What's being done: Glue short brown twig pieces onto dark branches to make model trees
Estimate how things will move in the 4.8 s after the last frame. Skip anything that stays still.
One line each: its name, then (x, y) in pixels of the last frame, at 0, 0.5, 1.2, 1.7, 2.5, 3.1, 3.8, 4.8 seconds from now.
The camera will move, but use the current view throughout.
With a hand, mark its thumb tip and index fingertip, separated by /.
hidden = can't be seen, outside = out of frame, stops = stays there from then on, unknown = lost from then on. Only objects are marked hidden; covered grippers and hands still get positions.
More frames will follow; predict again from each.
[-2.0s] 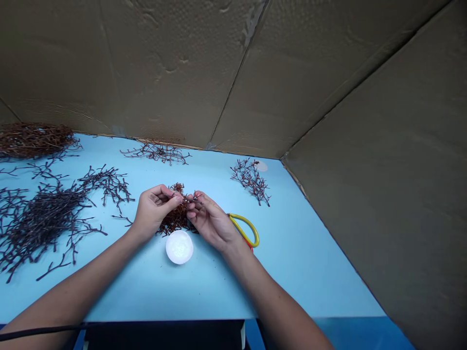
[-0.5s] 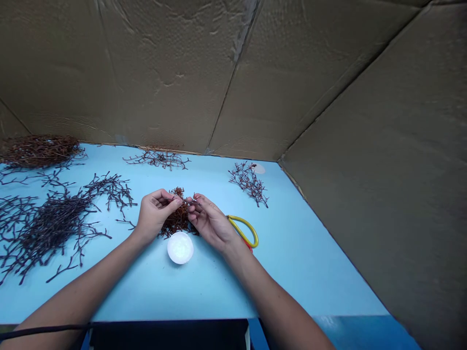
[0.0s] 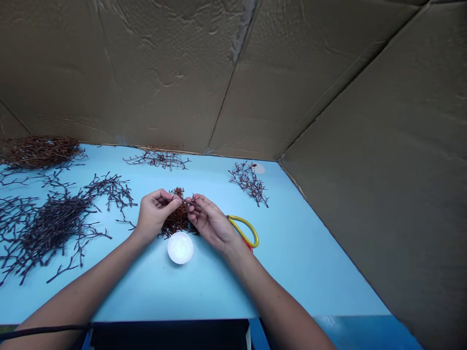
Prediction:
left hand: (183, 199)/(173, 202) (184, 200)/(173, 202) (184, 200)/(173, 202) (187, 206)/(180, 198) (189, 209)/(189, 204) (186, 203)/(185, 201) (190, 210)/(188, 211) unknown
right hand: (196, 198)/(195, 198) (197, 197)/(195, 197) (195, 199)/(195, 198) (194, 200)/(194, 198) (193, 201)/(193, 200) (190, 201)/(190, 201) (192, 204)/(192, 203) (188, 205)/(189, 205)

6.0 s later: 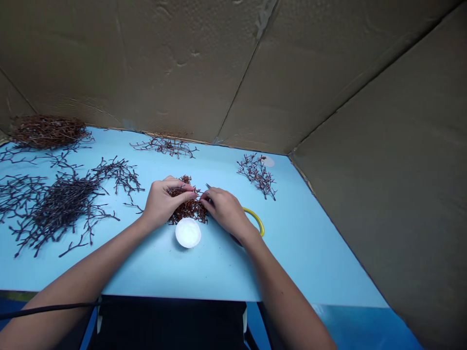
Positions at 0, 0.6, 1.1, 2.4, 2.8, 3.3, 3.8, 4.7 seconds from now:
dark forked branch: (188, 192) (182, 185) (185, 186) (188, 189) (187, 189) (180, 181) (176, 176) (183, 186)
short brown twig piece: hidden hidden hidden hidden hidden hidden (197, 201) (200, 191)
left hand: (195, 193)/(194, 190) (194, 182)/(191, 189) (194, 186)/(194, 193) (195, 186)/(197, 206) (193, 185)/(189, 206) (183, 173)/(192, 188) (183, 172)/(186, 183) (196, 192)/(191, 189)
right hand: (203, 199)/(202, 204) (216, 186)/(214, 192) (211, 187)/(211, 197) (198, 189)/(195, 193) (199, 190)/(196, 192) (206, 185)/(200, 181) (199, 201)/(198, 204) (205, 186)/(202, 191)

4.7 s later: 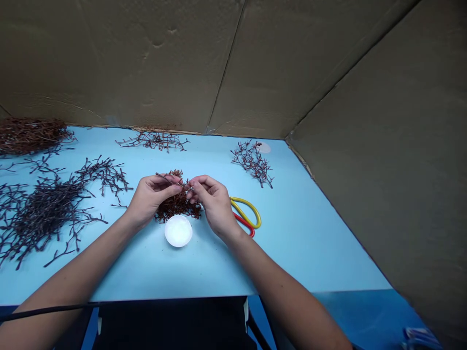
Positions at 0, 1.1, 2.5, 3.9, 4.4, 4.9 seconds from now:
dark forked branch: (172, 181) (173, 181) (171, 181) (253, 164) hidden hidden
left hand: (183, 187)/(178, 183) (188, 185)/(180, 187) (180, 180)/(183, 178) (73, 189)/(90, 207) (138, 146)/(160, 108) (195, 120)/(201, 62)
right hand: (190, 180)/(190, 184) (188, 182)/(188, 186) (199, 194)/(204, 182) (271, 183)/(271, 183) (183, 162)/(182, 120) (201, 87)/(209, 34)

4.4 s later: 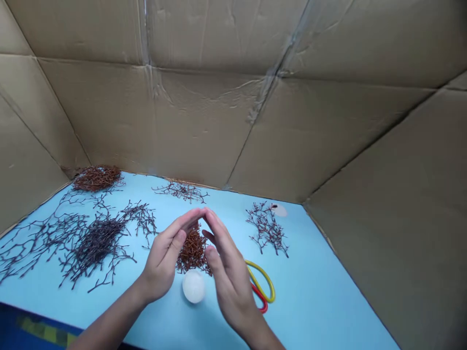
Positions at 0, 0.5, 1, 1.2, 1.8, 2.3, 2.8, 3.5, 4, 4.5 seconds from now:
left hand: (183, 230)/(198, 210) (217, 227)/(222, 192) (224, 175)/(233, 150) (227, 176)/(233, 153) (219, 166)/(220, 146) (217, 162)/(216, 148) (221, 156)/(219, 140) (181, 153)/(210, 148) (207, 172)/(220, 166) (221, 194)/(227, 169)
right hand: (207, 244)/(208, 213) (221, 219)/(227, 182) (221, 179)/(220, 149) (224, 178)/(218, 150) (219, 168)/(208, 150) (215, 162)/(209, 149) (212, 154)/(212, 141) (241, 163)/(223, 158) (251, 177)/(245, 187) (241, 185)/(238, 187)

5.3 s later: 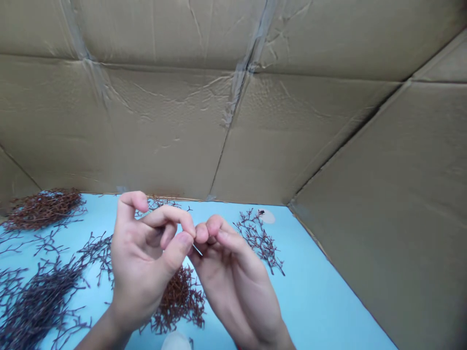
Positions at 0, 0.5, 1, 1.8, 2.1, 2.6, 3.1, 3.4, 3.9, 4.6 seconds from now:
small white plastic glue cup: (177, 342) (177, 342) (177, 342) (177, 342) (177, 342) (177, 342) outside outside outside outside
dark forked branch: hidden hidden hidden (111, 253) (113, 250) (73, 249) (72, 275) (67, 282) (61, 291) (57, 308)
left hand: (191, 224)/(148, 212) (190, 215)/(164, 192) (149, 182)/(132, 178) (121, 260)/(117, 251) (119, 254)/(116, 248) (69, 242)/(74, 240) (66, 269)/(80, 267) (57, 280)/(73, 277) (47, 292)/(67, 285) (41, 314)/(64, 298)
right hand: (214, 226)/(214, 236) (220, 222)/(219, 232) (203, 209)/(196, 208) (197, 226)/(198, 235) (203, 224)/(204, 237) (192, 285)/(183, 266) outside/(169, 310) outside/(171, 311) outside/(173, 313) outside/(186, 318)

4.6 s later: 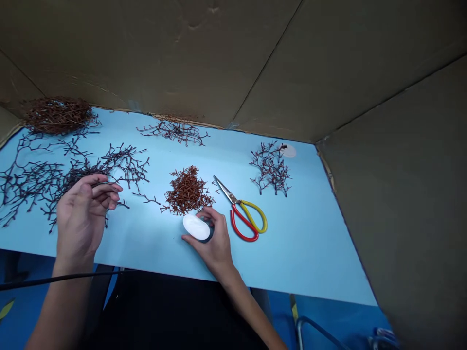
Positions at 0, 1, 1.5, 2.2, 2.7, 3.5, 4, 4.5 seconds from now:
small white plastic glue cup: (197, 227) (195, 228) (210, 235) (208, 237) (245, 184) (223, 157) stops
dark forked branch: (104, 184) (114, 192) (130, 201) (135, 205) (142, 201) (193, 151) (234, 134) (230, 146)
left hand: (92, 182)/(107, 179) (106, 190)/(116, 188) (128, 199)/(134, 198) (131, 203)/(137, 201) (141, 202)/(144, 200) (196, 147)/(195, 148) (239, 128)/(236, 133) (224, 141)/(225, 145)
right hand: (186, 236)/(203, 210) (189, 235)/(205, 208) (194, 237)/(217, 213) (195, 241)/(212, 217) (227, 193)/(256, 165) (234, 146)/(233, 137) (243, 139)/(240, 138) (241, 149)/(238, 150)

